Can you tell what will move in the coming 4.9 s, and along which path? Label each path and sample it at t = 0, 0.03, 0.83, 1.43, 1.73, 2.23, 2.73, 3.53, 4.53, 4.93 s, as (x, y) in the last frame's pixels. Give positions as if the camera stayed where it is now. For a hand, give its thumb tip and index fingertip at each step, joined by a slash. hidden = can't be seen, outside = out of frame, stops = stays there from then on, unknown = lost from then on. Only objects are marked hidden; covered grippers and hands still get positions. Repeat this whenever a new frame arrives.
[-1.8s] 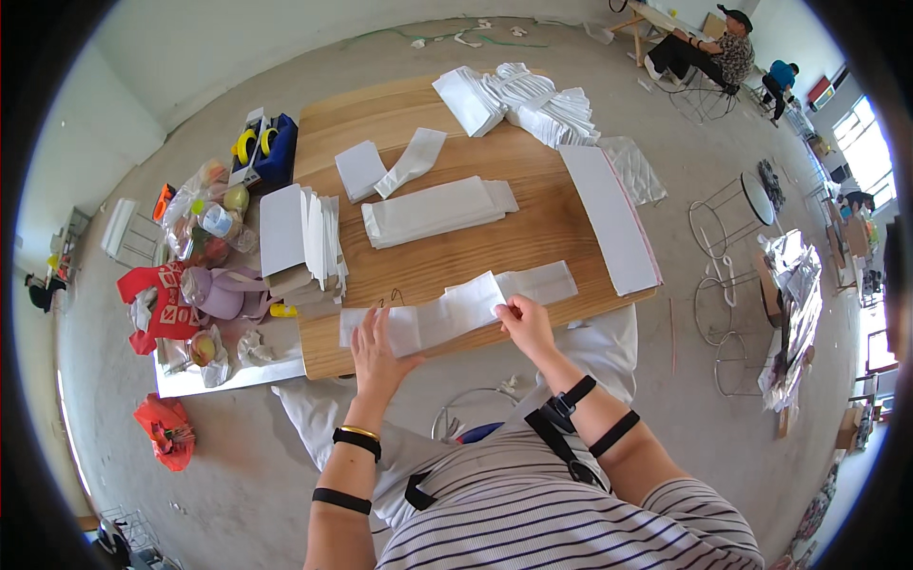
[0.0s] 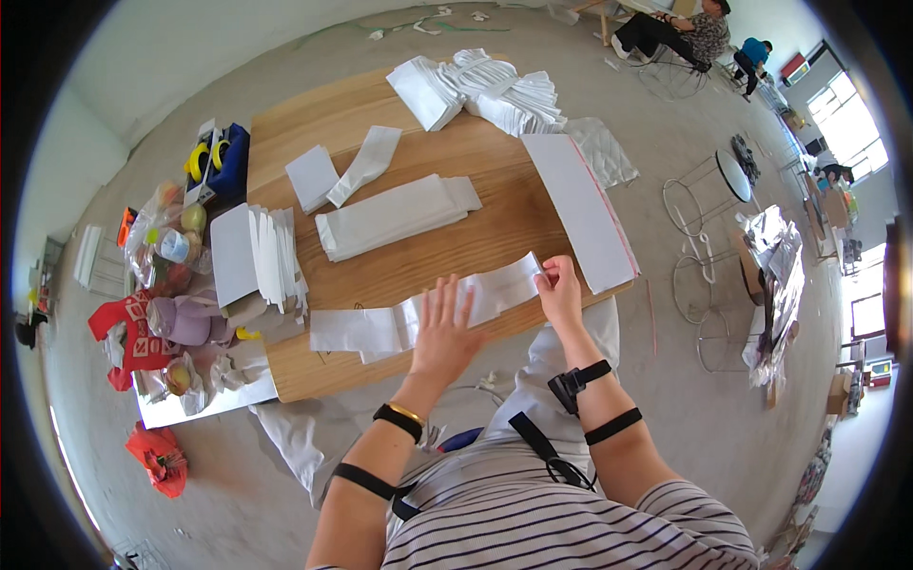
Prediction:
long white foldable strip: (425, 316) (422, 317) (401, 323) (406, 322) (397, 325) (396, 326) (401, 320) (403, 305) (460, 298) (459, 301)
left hand: (486, 336)/(469, 290) (479, 336)/(460, 290) (434, 350)/(390, 307) (486, 342)/(460, 294) (479, 346)/(454, 304) (455, 347)/(441, 304) (332, 365)/(303, 340) (390, 367)/(354, 336) (448, 355)/(419, 309) (415, 343)/(394, 309)
right hand: (537, 275)/(546, 266) (535, 275)/(544, 266) (434, 320)/(433, 308) (485, 276)/(484, 273) (457, 285)/(451, 285) (463, 286)/(460, 281) (376, 361)/(371, 343) (456, 284)/(430, 267) (544, 277)/(521, 266) (542, 273)/(519, 261)

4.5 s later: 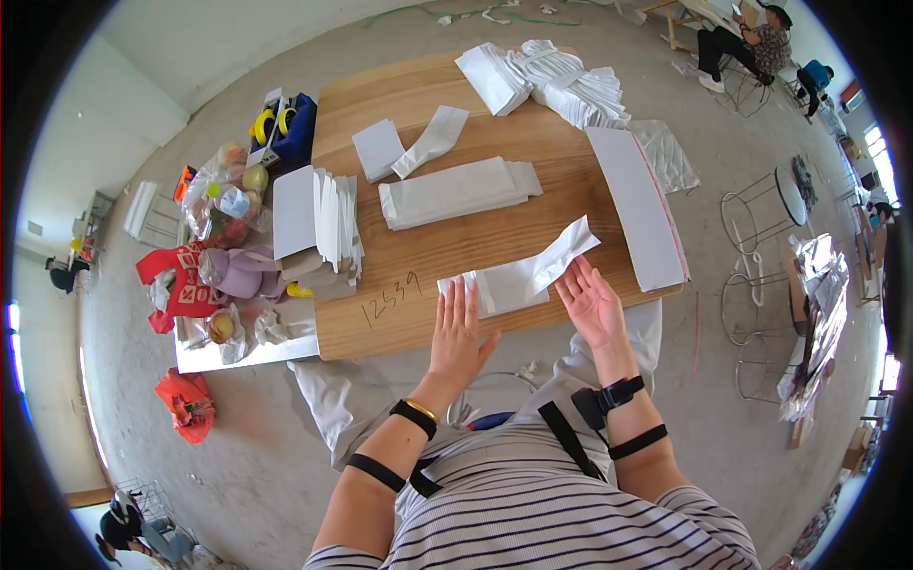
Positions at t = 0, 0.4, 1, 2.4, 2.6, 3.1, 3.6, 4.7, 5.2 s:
long white foldable strip: (514, 279) (513, 281) (511, 281) (494, 288) (494, 287) (516, 279) (486, 287) (499, 285) (497, 289)
left hand: (494, 334)/(472, 284) (464, 318)/(448, 282) (456, 315)/(451, 309) (456, 318)/(453, 311) (454, 318)/(452, 310) (455, 318)/(452, 312) (417, 321)/(413, 323) (505, 318)/(488, 263) (491, 321)/(478, 259)
right hand: (597, 269)/(576, 256) (596, 265)/(575, 250) (595, 261)/(573, 248) (540, 255)/(536, 253) (540, 260)/(536, 254) (475, 324)/(477, 272) (482, 311)/(491, 262) (543, 286)/(549, 252) (531, 310)/(514, 260)

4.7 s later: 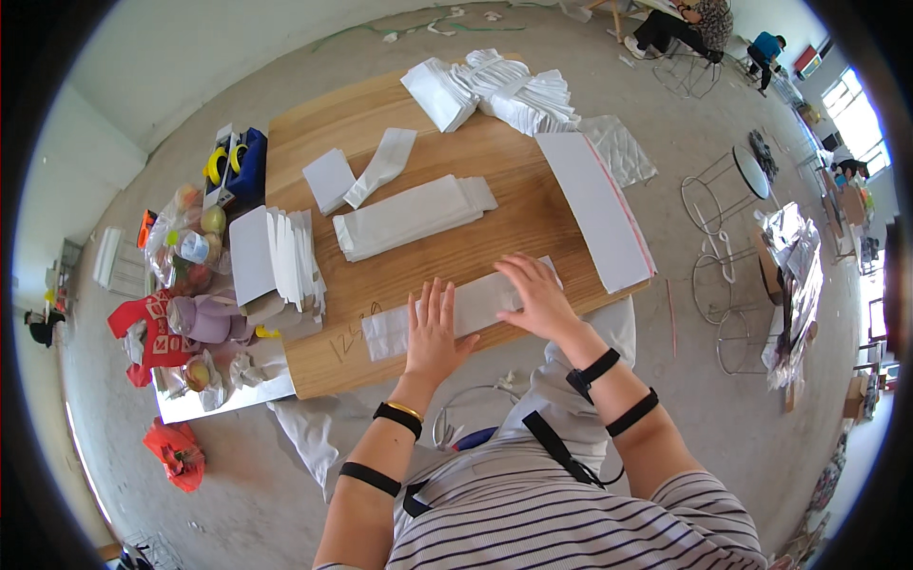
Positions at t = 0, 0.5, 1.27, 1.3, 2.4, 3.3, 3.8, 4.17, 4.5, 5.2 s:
long white foldable strip: (465, 305) (464, 309) (469, 306) (469, 305) (496, 294) (491, 301) (499, 294) (497, 294) (497, 295) (476, 305)
left hand: (476, 337)/(451, 285) (462, 341)/(441, 281) (388, 343)/(370, 340) (389, 342)/(372, 340) (487, 323)/(468, 300) (473, 352)/(458, 305) (472, 354)/(461, 310) (462, 359)/(455, 315) (501, 354)/(490, 308) (485, 344)/(468, 303)
right hand: (510, 301)/(512, 266) (501, 325)/(478, 278) (443, 346)/(434, 305) (443, 347)/(433, 306) (510, 307)/(512, 299) (498, 295)/(508, 293) (465, 329)/(460, 290) (473, 320)/(476, 278) (552, 284)/(569, 271) (507, 288)/(509, 261)

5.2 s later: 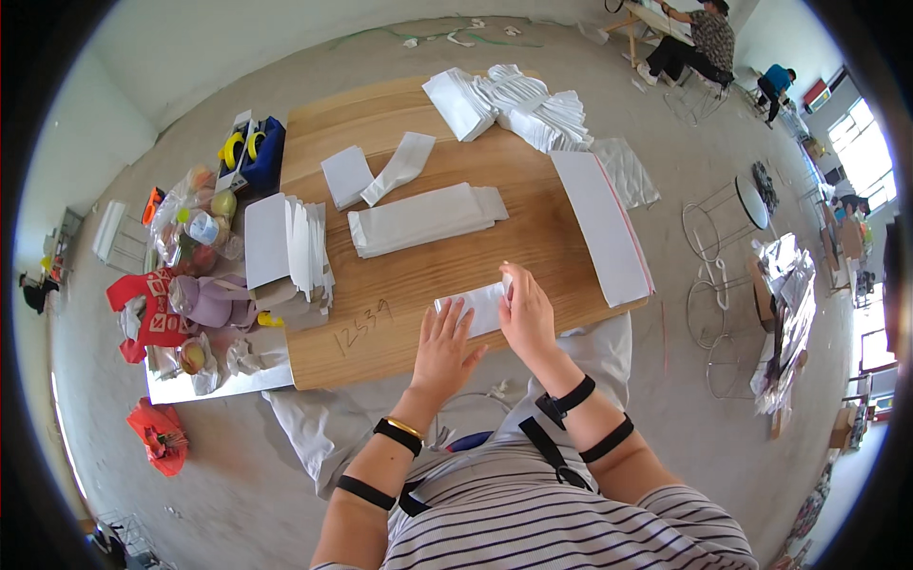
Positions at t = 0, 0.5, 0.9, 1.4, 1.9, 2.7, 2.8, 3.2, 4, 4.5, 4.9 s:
long white foldable strip: (478, 309) (503, 303) (482, 307) (473, 312) stops
left hand: (484, 348)/(470, 307) (528, 343)/(512, 298) (505, 342)/(489, 300) (439, 355)/(415, 323) (464, 354)/(449, 318) (454, 364)/(446, 328) (454, 364)/(446, 329) (453, 367)/(447, 332) (491, 349)/(471, 310) (483, 354)/(467, 309) (480, 349)/(471, 308)
right hand: (510, 295)/(513, 269) (558, 287)/(568, 266) (522, 299)/(525, 271) (457, 324)/(453, 295) (490, 308)/(494, 300) (457, 324)/(465, 314) (459, 322)/(466, 313) (455, 328)/(461, 325) (488, 288)/(476, 289) (488, 296)/(479, 290) (501, 292)/(503, 284)

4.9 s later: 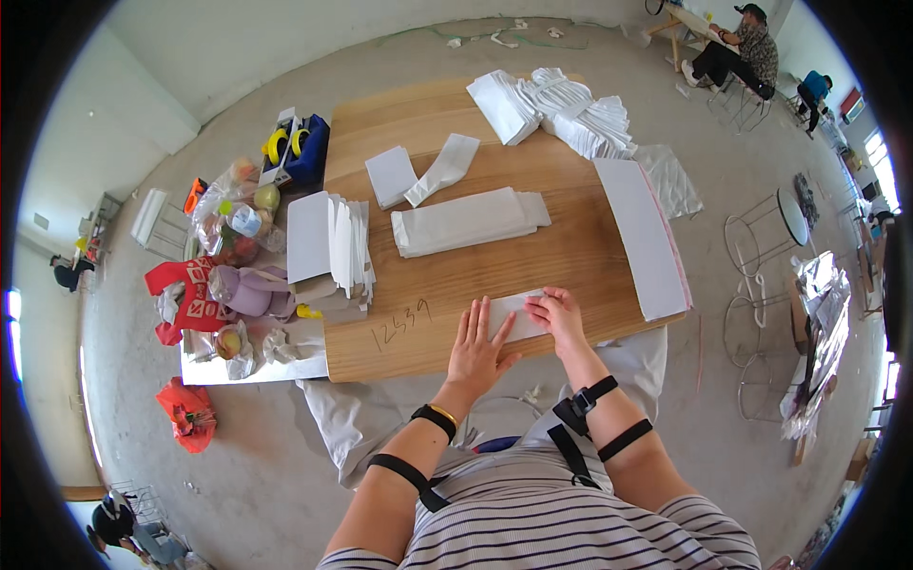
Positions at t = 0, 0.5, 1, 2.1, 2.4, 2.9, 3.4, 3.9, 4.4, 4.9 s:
left hand: (519, 353)/(513, 312) (520, 343)/(515, 306) (520, 342)/(515, 304) (436, 284)/(436, 287) (433, 284)/(434, 287) (444, 275)/(430, 255) (556, 301)/(563, 277) (480, 330)/(448, 314) (498, 330)/(469, 315) (499, 323)/(467, 287)
right hand: (544, 298)/(546, 290) (543, 294)/(548, 283) (544, 293)/(549, 281) (527, 268)/(531, 269) (524, 268)/(528, 269) (492, 271)/(491, 269) (560, 267)/(558, 269) (534, 306)/(545, 299) (533, 307)/(545, 304) (527, 329)/(534, 319)

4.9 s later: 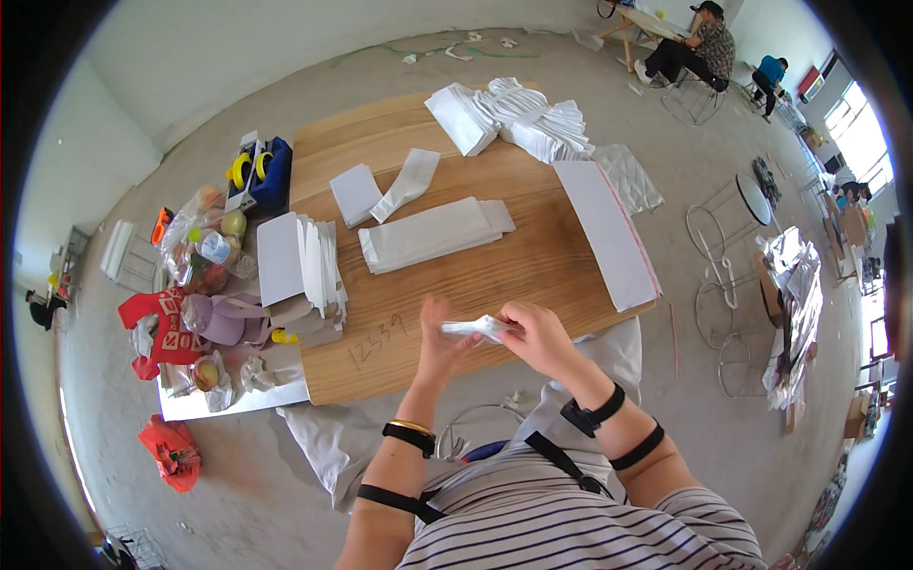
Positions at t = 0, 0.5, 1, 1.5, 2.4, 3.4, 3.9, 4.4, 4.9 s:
long white foldable strip: (476, 329) (496, 346) (500, 387) (481, 428) (429, 472) (406, 493) (399, 493) (401, 499) (402, 510)
left hand: (475, 330)/(439, 298) (475, 361)/(458, 307) (473, 367)/(471, 343) (418, 418)/(416, 373) (440, 423)/(433, 396) (381, 430)/(403, 401) (380, 420)/(391, 397) (366, 421)/(390, 402) (390, 434)/(400, 401)
right hand: (503, 333)/(509, 322) (538, 340)/(549, 335) (528, 373)/(520, 356) (507, 367)/(492, 361) (474, 387)/(489, 378) (483, 388)/(486, 382) (486, 393)/(491, 386) (469, 405)/(479, 385) (456, 408)/(468, 392)

